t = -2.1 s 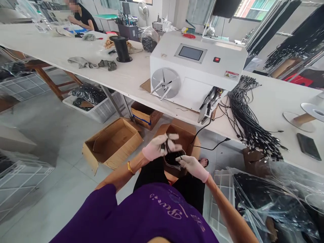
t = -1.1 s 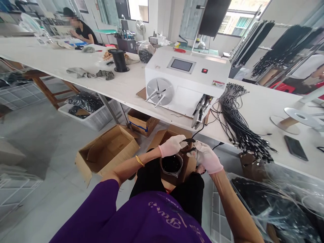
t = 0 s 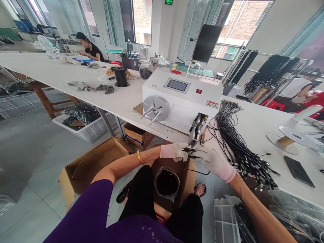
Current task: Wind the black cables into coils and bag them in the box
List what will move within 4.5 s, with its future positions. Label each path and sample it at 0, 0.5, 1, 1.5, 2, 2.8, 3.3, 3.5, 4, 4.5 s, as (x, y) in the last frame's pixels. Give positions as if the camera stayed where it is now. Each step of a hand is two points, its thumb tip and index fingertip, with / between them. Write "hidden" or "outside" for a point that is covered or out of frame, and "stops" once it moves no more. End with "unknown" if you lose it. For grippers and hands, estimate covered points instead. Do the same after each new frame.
black cable: (191, 153) (195, 142) (199, 129) (198, 128) (194, 145) (178, 188) (175, 195) (174, 193) (168, 181) hidden
left hand: (191, 158)/(190, 154) (193, 143)/(195, 140) (194, 129)/(196, 129) (191, 127)/(195, 128) (189, 142)/(192, 141) (182, 199)/(182, 189) (179, 192)/(178, 197) (179, 183)/(178, 192) (175, 178)/(173, 180) (196, 181)/(199, 169)
right hand: (199, 155)/(190, 156) (199, 145)/(197, 143) (201, 129)/(201, 129) (200, 129)/(201, 129) (201, 140)/(201, 141) (183, 180)/(180, 178) (180, 186)/(177, 184) (179, 184)/(176, 182) (205, 144)/(203, 142) (199, 170)/(198, 171)

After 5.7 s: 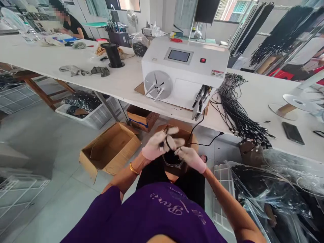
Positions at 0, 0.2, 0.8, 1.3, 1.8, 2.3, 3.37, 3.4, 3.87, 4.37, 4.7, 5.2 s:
black cable: (170, 144) (178, 145) (185, 141) (191, 133) (195, 123) (199, 113) (202, 103) (202, 103) (198, 114) (185, 151) (180, 161) hidden
left hand: (167, 135)/(177, 133) (178, 148)/(182, 143) (189, 146)/(183, 147) (193, 131)/(189, 134) (202, 125)/(198, 129) (199, 116)/(199, 114) (196, 104)/(199, 104) (196, 104)/(199, 104) (196, 107)/(197, 108) (187, 147)/(190, 149) (187, 157)/(183, 159) (200, 144)/(198, 148)
right hand: (179, 150)/(178, 154) (183, 147)/(180, 148) (190, 141)/(187, 141) (197, 130)/(197, 135) (199, 120)/(196, 122) (203, 116)/(199, 115) (206, 102)/(204, 103) (206, 102)/(204, 104) (206, 109)/(205, 107) (188, 141)/(186, 137) (199, 145)/(196, 144) (228, 129)/(228, 131)

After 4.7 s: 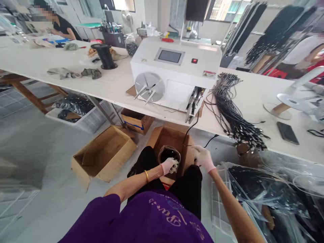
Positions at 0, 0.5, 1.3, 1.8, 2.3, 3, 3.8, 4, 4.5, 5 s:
black cable: hidden (220, 116) (164, 143) (176, 155) (163, 142) (191, 131) (190, 126) (190, 122) (191, 114) (196, 105)
left hand: (181, 162)/(178, 163) (194, 148)/(193, 151) (155, 125)/(158, 115) unknown
right hand: (193, 149)/(190, 148) (222, 131)/(223, 133) (173, 148)/(170, 150) (174, 152)/(172, 156) (176, 151)/(172, 152) (190, 126)/(192, 132) (197, 124)/(191, 124) (199, 121)/(192, 122) (202, 117)/(195, 117) (200, 106)/(197, 106)

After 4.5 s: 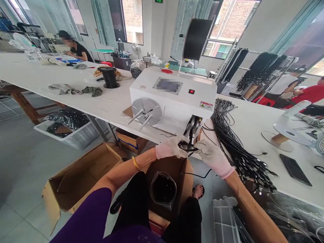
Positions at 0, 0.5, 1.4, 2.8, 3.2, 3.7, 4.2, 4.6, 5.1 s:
black cable: (187, 146) (192, 134) (192, 133) (169, 205) (166, 194) hidden hidden hidden hidden
black cable: hidden hidden hidden hidden (220, 144) (201, 175) (124, 185) (138, 185) (155, 197)
left hand: (190, 156)/(190, 144) (189, 137)/(190, 133) (187, 132)/(190, 132) (175, 199)/(172, 205) (173, 193)/(169, 194) (200, 198)/(197, 203) (106, 167)/(118, 151) (130, 190)/(144, 175) (154, 202)/(163, 199)
right hand: (199, 150)/(192, 149) (198, 136)/(194, 136) (196, 132)/(196, 134) (176, 198)/(171, 192) (227, 164)/(230, 165) (190, 198)/(187, 201) (145, 196)/(144, 196) (150, 205)/(153, 210) (163, 189)/(163, 190)

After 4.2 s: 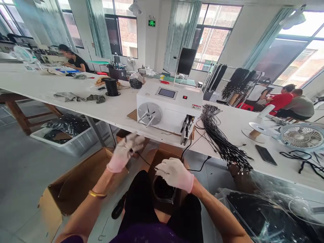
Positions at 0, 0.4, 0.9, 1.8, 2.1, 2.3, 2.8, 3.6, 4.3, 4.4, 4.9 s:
black cable: (144, 160) (153, 161) (165, 174) (178, 161) (181, 163) (182, 164) (183, 169) (185, 154) (186, 141) (187, 139) (188, 129)
left hand: (135, 144)/(140, 137) (151, 159)/(157, 154) (165, 172)/(170, 174) (179, 156)/(177, 164) (183, 159)/(177, 164) (184, 162)/(177, 166) unknown
right hand: (159, 169)/(157, 171) (162, 176)/(165, 180) (170, 168)/(169, 170) (177, 164)/(175, 162) (178, 163)/(179, 166) (182, 166)/(180, 165) (188, 173)/(184, 168) (187, 151)/(187, 155) (191, 143)/(185, 142) (190, 141)/(186, 139) (191, 129)/(190, 130)

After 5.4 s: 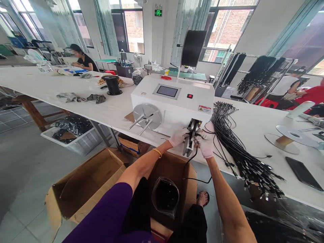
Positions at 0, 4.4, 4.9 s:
black cable: hidden (154, 182) (167, 207)
left hand: (187, 135)/(189, 136) (157, 193)/(158, 191) (170, 198)/(164, 204)

